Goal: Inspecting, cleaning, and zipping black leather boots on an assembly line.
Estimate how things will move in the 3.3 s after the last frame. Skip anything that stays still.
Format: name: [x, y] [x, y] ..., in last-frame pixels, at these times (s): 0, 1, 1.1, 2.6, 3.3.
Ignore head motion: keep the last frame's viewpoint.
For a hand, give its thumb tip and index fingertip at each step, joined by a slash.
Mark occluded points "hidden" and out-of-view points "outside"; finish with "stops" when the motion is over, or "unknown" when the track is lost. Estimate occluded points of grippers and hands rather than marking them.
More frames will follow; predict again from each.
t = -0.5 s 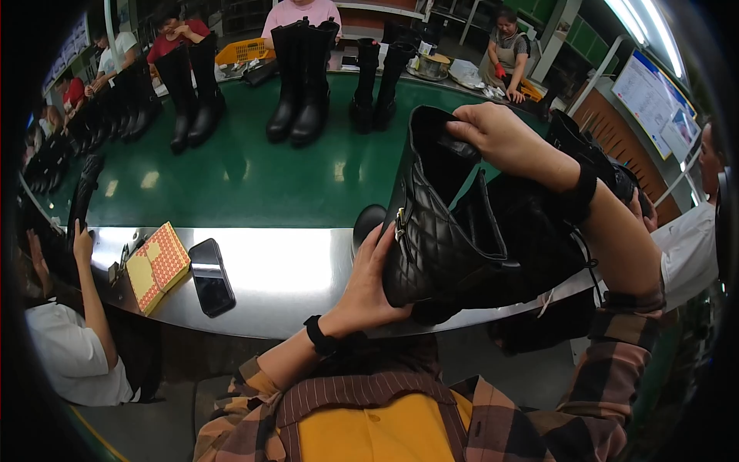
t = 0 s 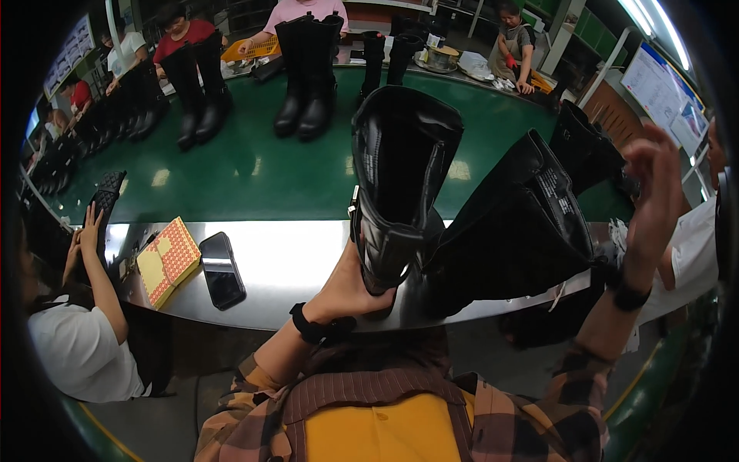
black quilted leather boot: [398, 196] [338, 207] [338, 207] [284, 219] [309, 224]
left hand: [390, 291]/[382, 223] [323, 275]/[243, 215] [312, 278]/[205, 218] [344, 301]/[304, 273] [340, 297]/[331, 284]
right hand: [662, 152]/[642, 127] [461, 312]/[489, 304] [449, 317]/[470, 308] [350, 285]/[358, 286] [352, 263]/[351, 286]

